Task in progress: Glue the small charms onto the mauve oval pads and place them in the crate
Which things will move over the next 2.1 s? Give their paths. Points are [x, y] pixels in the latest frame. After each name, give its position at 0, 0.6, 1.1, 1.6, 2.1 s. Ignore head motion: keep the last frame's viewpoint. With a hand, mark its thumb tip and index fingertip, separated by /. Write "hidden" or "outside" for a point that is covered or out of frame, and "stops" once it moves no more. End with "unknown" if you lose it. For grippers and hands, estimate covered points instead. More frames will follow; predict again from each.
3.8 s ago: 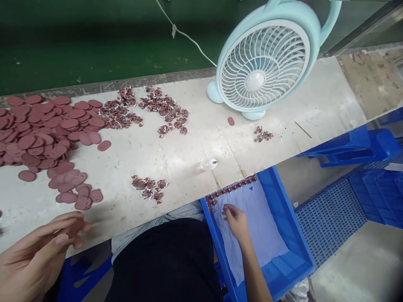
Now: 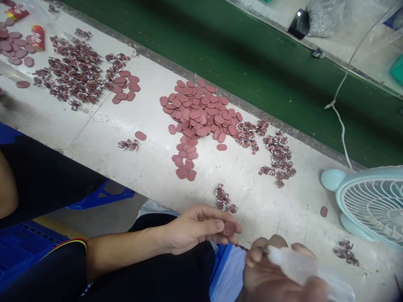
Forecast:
mauve oval pad: [229, 228] [206, 204] [215, 219] [221, 228] [225, 229]
clear glue bottle with needle tip: [303, 269] [291, 233] stops
small red metallic charm: hidden [234, 209] [241, 232] [226, 229] [227, 229]
left hand: [226, 225]/[234, 221] [203, 201]/[210, 197] [214, 222]/[220, 211] [219, 236]/[219, 228] [223, 233]/[220, 236]
right hand: [322, 272]/[298, 243] [245, 229]/[248, 217] [242, 232]/[239, 228] [225, 233]/[223, 232] [228, 234]/[227, 232]

